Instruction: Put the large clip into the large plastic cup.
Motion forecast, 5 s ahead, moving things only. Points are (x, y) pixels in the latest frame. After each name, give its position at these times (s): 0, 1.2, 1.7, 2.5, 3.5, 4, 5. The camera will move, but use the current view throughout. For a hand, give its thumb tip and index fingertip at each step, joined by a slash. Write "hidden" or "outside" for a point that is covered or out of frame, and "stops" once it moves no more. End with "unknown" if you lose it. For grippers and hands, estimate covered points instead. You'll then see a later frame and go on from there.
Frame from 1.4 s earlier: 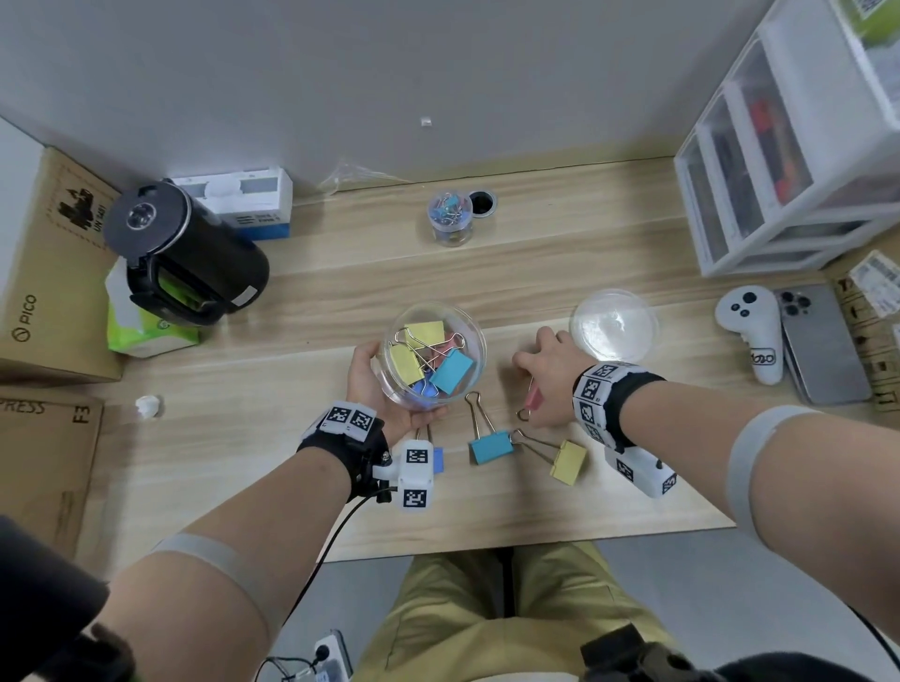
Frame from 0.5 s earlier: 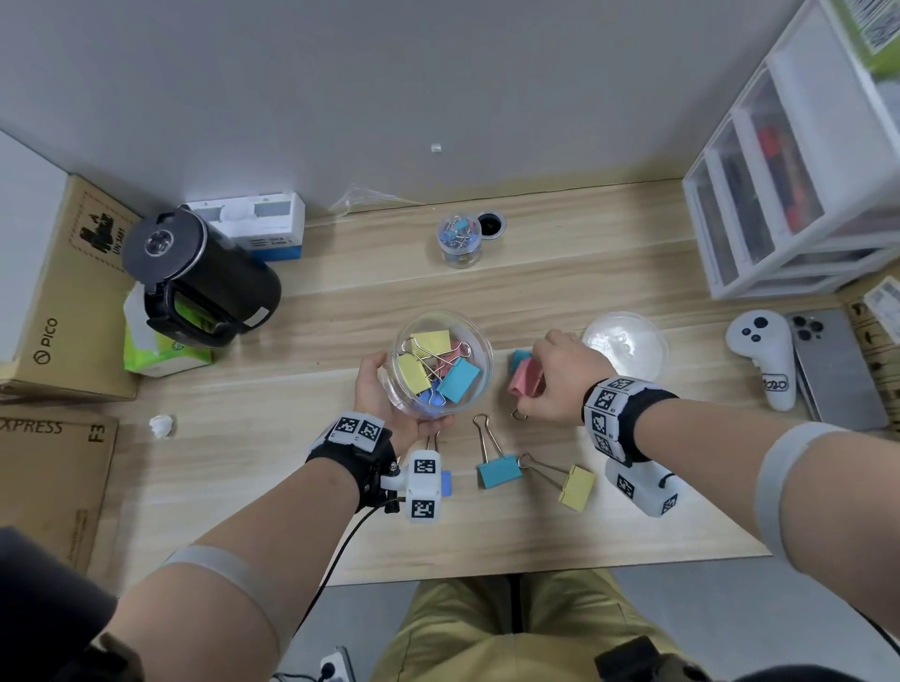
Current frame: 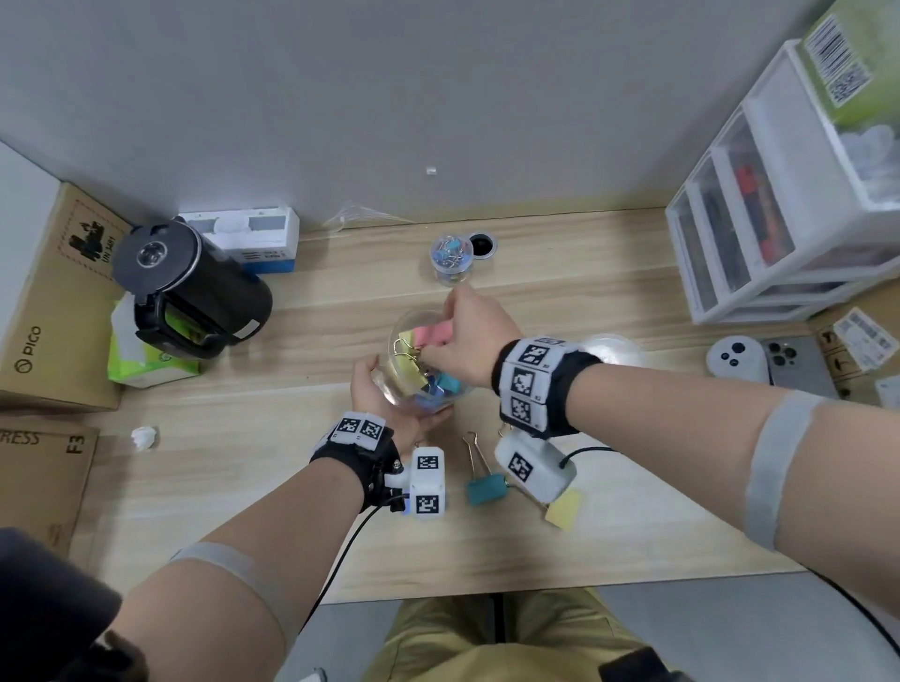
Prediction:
large clear plastic cup: (420, 364) (408, 373) (409, 364) (405, 371) (415, 380) (418, 393) (430, 374)
pink binder clip: (432, 335) (419, 355) (419, 346) hidden (427, 362) (429, 376) hidden
teal binder clip: hidden (510, 332) (445, 354) (411, 356) (401, 398) (401, 411) (420, 383)
yellow binder clip: (564, 510) (564, 510) (564, 510) (564, 510) (564, 510) (535, 475) (459, 381)
left hand: (385, 357)/(430, 361) (364, 366)/(409, 376) (365, 359)/(405, 366) (378, 357)/(415, 365) (371, 371)/(409, 382) (374, 385)/(412, 395) (392, 357)/(433, 370)
right hand: (430, 340)/(449, 317) (505, 354)/(514, 328) (439, 375)/(470, 360) (405, 314)/(434, 361) (520, 457)/(544, 438) (525, 477)/(541, 472) (424, 338)/(435, 345)

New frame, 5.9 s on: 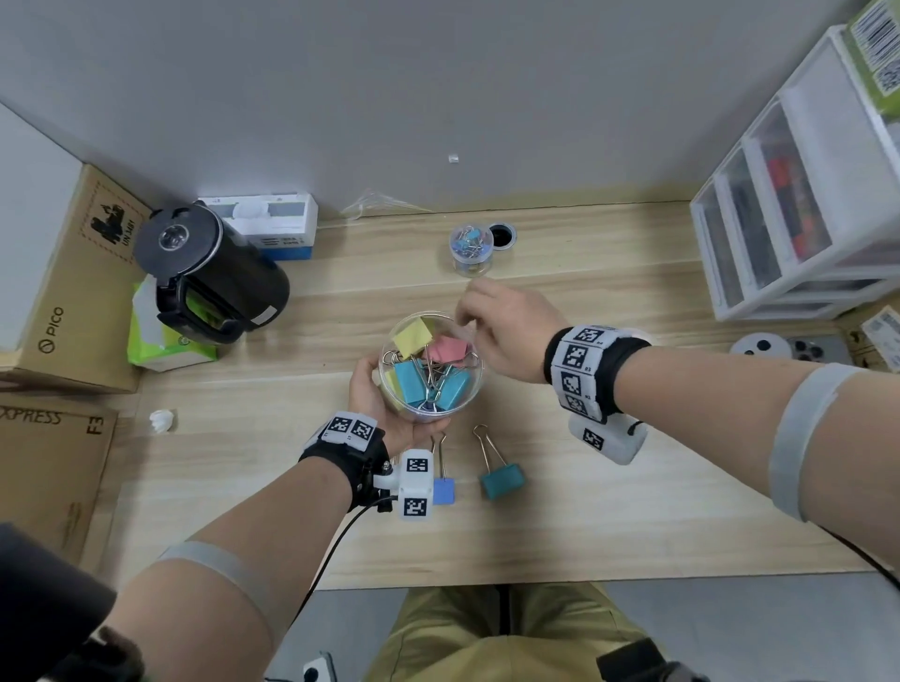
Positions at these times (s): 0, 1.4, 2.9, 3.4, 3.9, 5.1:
large clear plastic cup: (430, 367) (409, 368) (382, 381) (351, 416) (306, 439) hidden
pink binder clip: (447, 350) hidden hidden (365, 389) (318, 416) hidden
yellow binder clip: (412, 337) (391, 335) (352, 355) (316, 392) (264, 424) hidden
teal binder clip: (502, 481) (385, 373) (354, 400) hidden hidden hidden
blue binder clip: (443, 491) (443, 491) (378, 375) (341, 435) (295, 464) hidden
pink binder clip: (412, 436) (412, 436) (412, 436) (412, 436) (405, 443) (489, 364)
left hand: (390, 353)/(438, 368) (378, 352)/(423, 361) (337, 374)/(385, 380) (310, 402)/(354, 408) (262, 436)/(310, 439) unknown
right hand: (479, 327)/(462, 325) (399, 346)/(422, 351) (420, 360)/(400, 357) (369, 361)/(351, 352) (417, 436)/(406, 433) (491, 360)/(491, 358)

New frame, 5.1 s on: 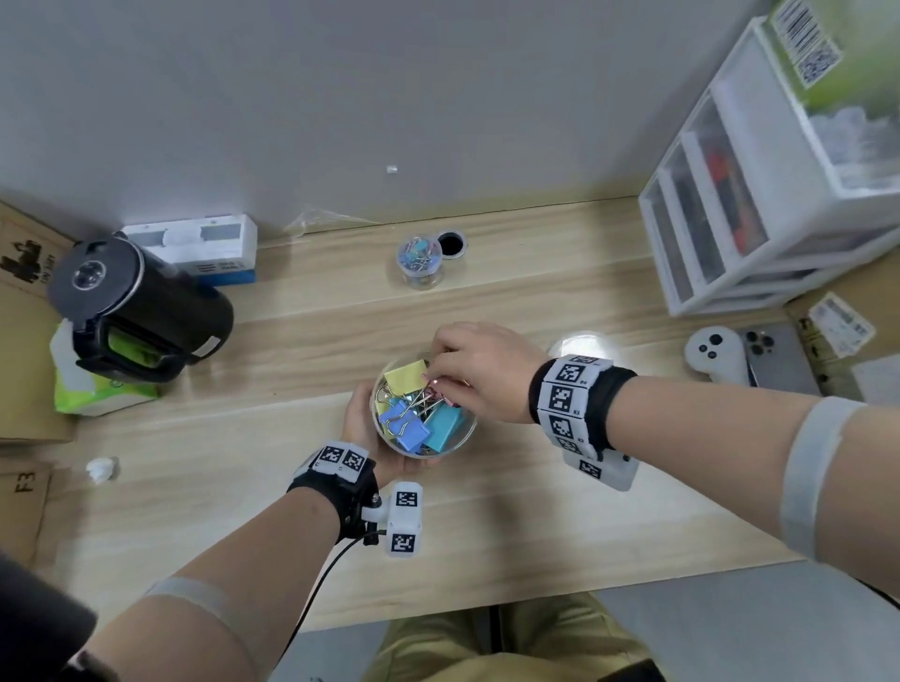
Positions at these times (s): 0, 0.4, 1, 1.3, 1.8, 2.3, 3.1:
large clear plastic cup: hidden hidden (435, 379) (417, 387) (419, 383) (425, 373) (483, 252)
clear round plastic lid: (584, 347) (570, 371) (440, 368) (418, 380) (425, 367) (431, 360) (485, 244)
yellow binder clip: hidden hidden (418, 356) (403, 359) (417, 353) (422, 343) (477, 238)
blue binder clip: hidden hidden (423, 400) (420, 403) (427, 405) (423, 375) (482, 264)
pink binder clip: (435, 388) (445, 371) (458, 351) hidden hidden hidden hidden
right hand: (437, 383)/(438, 380) (562, 389)/(571, 325) (460, 409)/(440, 302) (429, 432)/(403, 324) (380, 376)/(455, 342) (401, 394)/(445, 332) (463, 276)/(504, 228)

